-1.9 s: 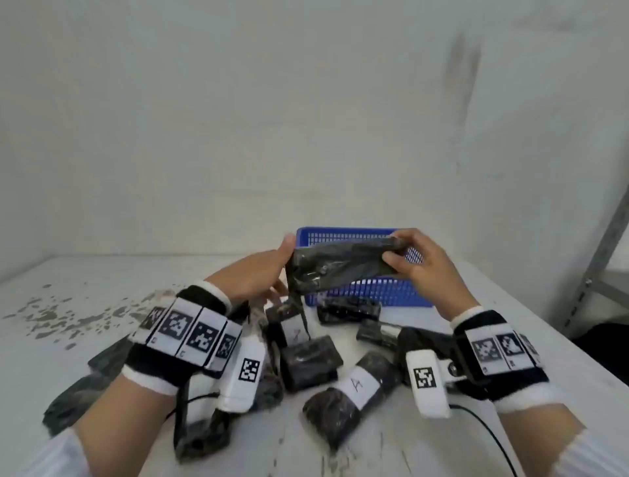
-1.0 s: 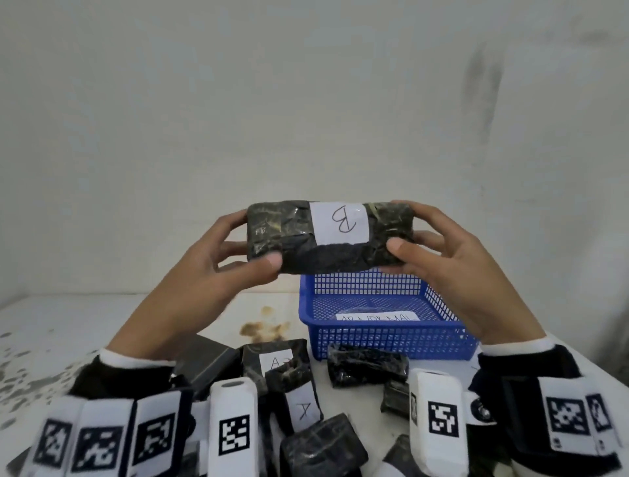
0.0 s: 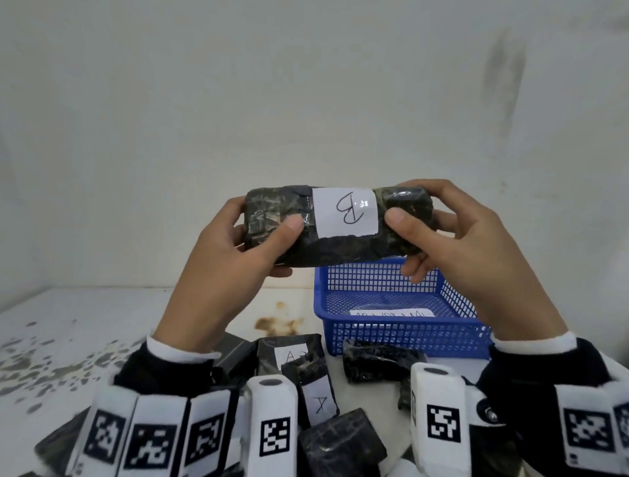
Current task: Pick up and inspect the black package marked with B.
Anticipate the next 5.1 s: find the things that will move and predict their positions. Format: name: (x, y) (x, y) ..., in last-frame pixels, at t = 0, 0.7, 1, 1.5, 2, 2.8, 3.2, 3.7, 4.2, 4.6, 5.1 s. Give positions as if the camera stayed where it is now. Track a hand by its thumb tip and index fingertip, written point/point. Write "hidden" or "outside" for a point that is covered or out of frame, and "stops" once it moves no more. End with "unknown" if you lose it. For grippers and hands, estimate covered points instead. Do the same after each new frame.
black package marked B: (339, 225) (336, 226) (335, 225) (336, 224) (334, 218) (344, 220) (327, 215) (338, 219) (344, 225) (334, 215) (342, 220)
left hand: (294, 217)/(281, 201) (334, 219)/(279, 196) (328, 216)/(278, 199) (313, 207)/(285, 200) (279, 192)/(288, 200) (324, 192)/(293, 200) (312, 209)/(273, 193) (294, 203)/(288, 209) (332, 219)/(287, 211) (272, 189)/(283, 201) (284, 193)/(289, 194)
right hand: (390, 211)/(393, 191) (371, 217)/(386, 206) (355, 221)/(385, 206) (379, 208)/(388, 201) (397, 197)/(393, 177) (378, 216)/(391, 175) (376, 214)/(375, 174) (390, 199)/(382, 206) (366, 229)/(378, 208) (394, 190)/(409, 150) (398, 194)/(392, 192)

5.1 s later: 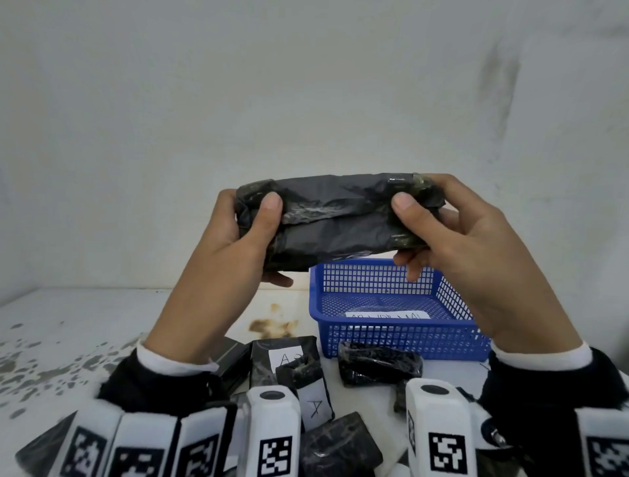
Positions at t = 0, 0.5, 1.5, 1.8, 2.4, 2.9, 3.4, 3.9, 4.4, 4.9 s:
black package marked B: (338, 219) (333, 219) (327, 230) (332, 235) (327, 214) (332, 217) (342, 227) (332, 217) (326, 219) (334, 226)
left hand: (280, 191)/(285, 193) (302, 203)/(280, 197) (312, 216)/(269, 207) (276, 193)/(279, 218) (280, 186)/(282, 190) (273, 199)/(281, 198) (300, 203)/(273, 186) (308, 223)/(260, 176) (262, 196)/(252, 180) (289, 199)/(272, 199)
right hand: (395, 193)/(389, 191) (374, 210)/(385, 195) (362, 214)/(371, 212) (373, 199)/(373, 207) (402, 185)/(385, 163) (387, 199)/(383, 178) (366, 225)/(377, 184) (368, 210)/(400, 128) (394, 193)/(376, 180) (380, 193)/(381, 197)

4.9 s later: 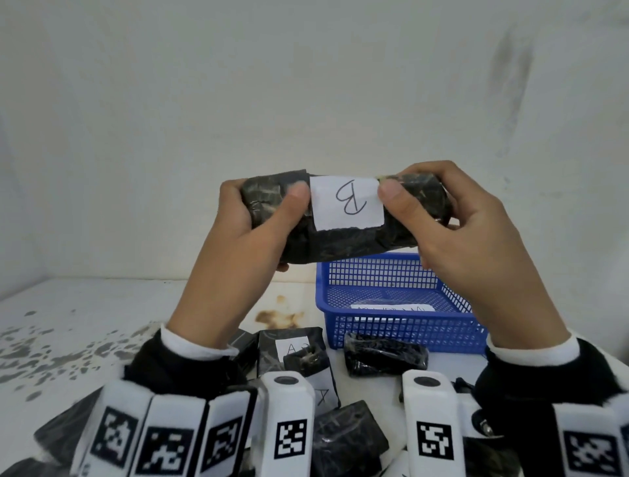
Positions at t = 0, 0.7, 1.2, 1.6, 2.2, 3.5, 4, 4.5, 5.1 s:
black package marked B: (345, 215) (349, 207) (340, 195) (346, 198) (347, 204) (352, 196) (345, 208) (344, 209) (336, 208)
left hand: (301, 188)/(283, 187) (336, 202)/(288, 189) (290, 181)/(288, 186) (278, 180)/(304, 192) (326, 208)/(300, 191) (292, 180)/(272, 161) (284, 182)/(291, 182) (315, 194)/(292, 184) (292, 194)/(275, 174)
right hand: (392, 181)/(392, 186) (378, 197)/(394, 175) (405, 186)/(396, 160) (407, 181)/(394, 177) (385, 197)/(387, 186) (401, 180)/(407, 148) (403, 173)/(403, 175) (369, 202)/(396, 180) (388, 182)/(387, 145)

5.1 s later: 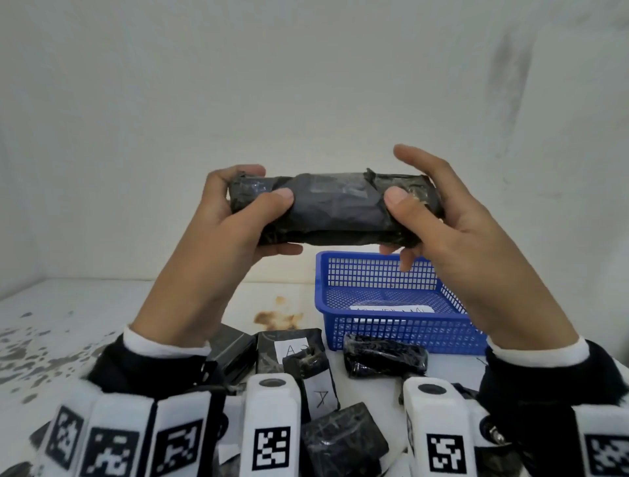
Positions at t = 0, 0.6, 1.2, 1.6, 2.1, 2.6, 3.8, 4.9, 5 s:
black package marked B: (336, 208) (336, 208) (342, 213) (341, 211) (338, 218) (331, 232) (347, 230) (328, 203) (311, 203)
left hand: (292, 195)/(275, 175) (289, 189)/(283, 174) (325, 222)/(280, 164) (313, 206)/(274, 167) (283, 188)/(275, 178) (329, 204)/(275, 142) (346, 213)/(343, 165) (333, 230)/(299, 179) (331, 217)/(314, 187)
right hand: (388, 182)/(387, 145) (383, 191)/(383, 171) (360, 215)/(383, 159) (388, 188)/(387, 149) (381, 191)/(385, 194) (354, 221)/(350, 216) (361, 225)/(350, 206) (332, 253)/(337, 198) (330, 252)/(336, 204)

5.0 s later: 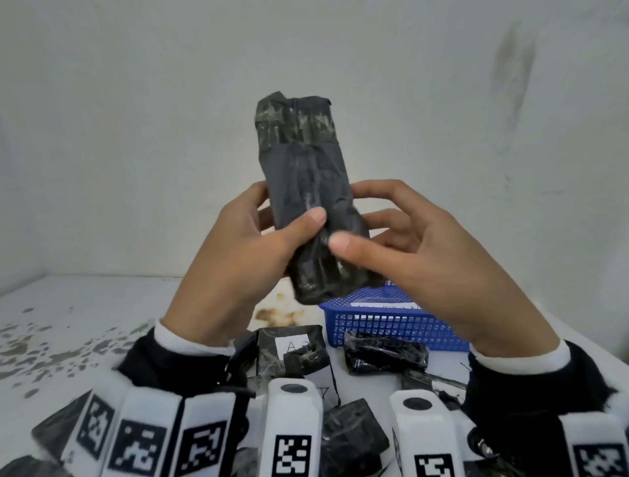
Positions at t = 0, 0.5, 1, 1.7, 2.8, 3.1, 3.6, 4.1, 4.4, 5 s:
black package marked B: (313, 198) (323, 215) (334, 240) (335, 254) (337, 226) (317, 204) (323, 195) (327, 204) (328, 222) (340, 240)
left hand: (333, 213)/(316, 182) (316, 194)/(335, 206) (322, 188)/(336, 188) (330, 188)/(349, 206) (323, 192)/(337, 209) (310, 200)/(291, 176) (304, 178)/(318, 182) (310, 196)/(316, 193) (319, 208)/(327, 184) (332, 200)/(341, 198)
right hand: (332, 247)/(338, 199) (335, 222)/(342, 193) (337, 221)/(340, 204) (336, 219)/(331, 208) (345, 218)/(343, 195) (343, 230)/(349, 168) (348, 236)/(333, 182) (349, 214)/(329, 189) (350, 207)/(327, 196) (359, 204)/(340, 181)

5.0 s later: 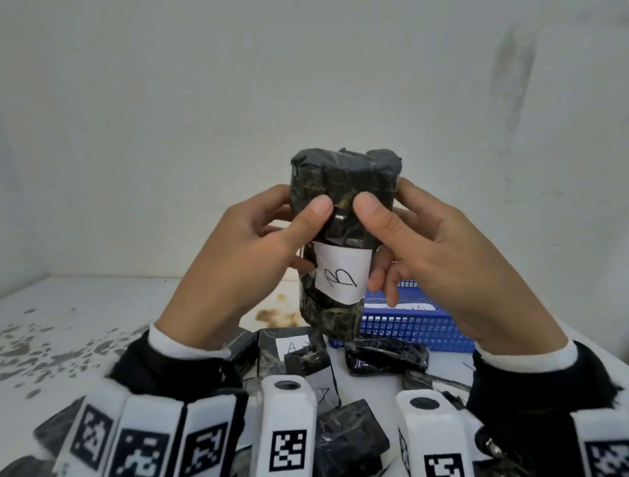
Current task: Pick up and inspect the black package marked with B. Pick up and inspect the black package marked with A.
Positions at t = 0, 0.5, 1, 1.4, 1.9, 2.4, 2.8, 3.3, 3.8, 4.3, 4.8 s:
black package marked B: (340, 241) (336, 229) (351, 222) (349, 192) (342, 204) (340, 201) (337, 206) (384, 226) (446, 303) (427, 324) (436, 325)
left hand: (332, 201)/(341, 199) (317, 184)/(338, 205) (342, 172)/(343, 174) (343, 222)/(287, 190) (310, 197)/(278, 166) (322, 192)/(271, 161) (311, 191)/(279, 178) (329, 202)/(305, 214) (342, 276)/(324, 264) (344, 301)/(329, 279) (349, 304)/(331, 278)
right hand: (359, 205)/(340, 182) (344, 198)/(332, 193) (383, 190)/(366, 205) (432, 162)/(412, 159) (399, 211)/(399, 152) (372, 221)/(394, 153) (383, 202)/(390, 170) (433, 224)/(432, 190) (481, 291)/(473, 286) (471, 309)/(470, 312) (493, 319)/(482, 311)

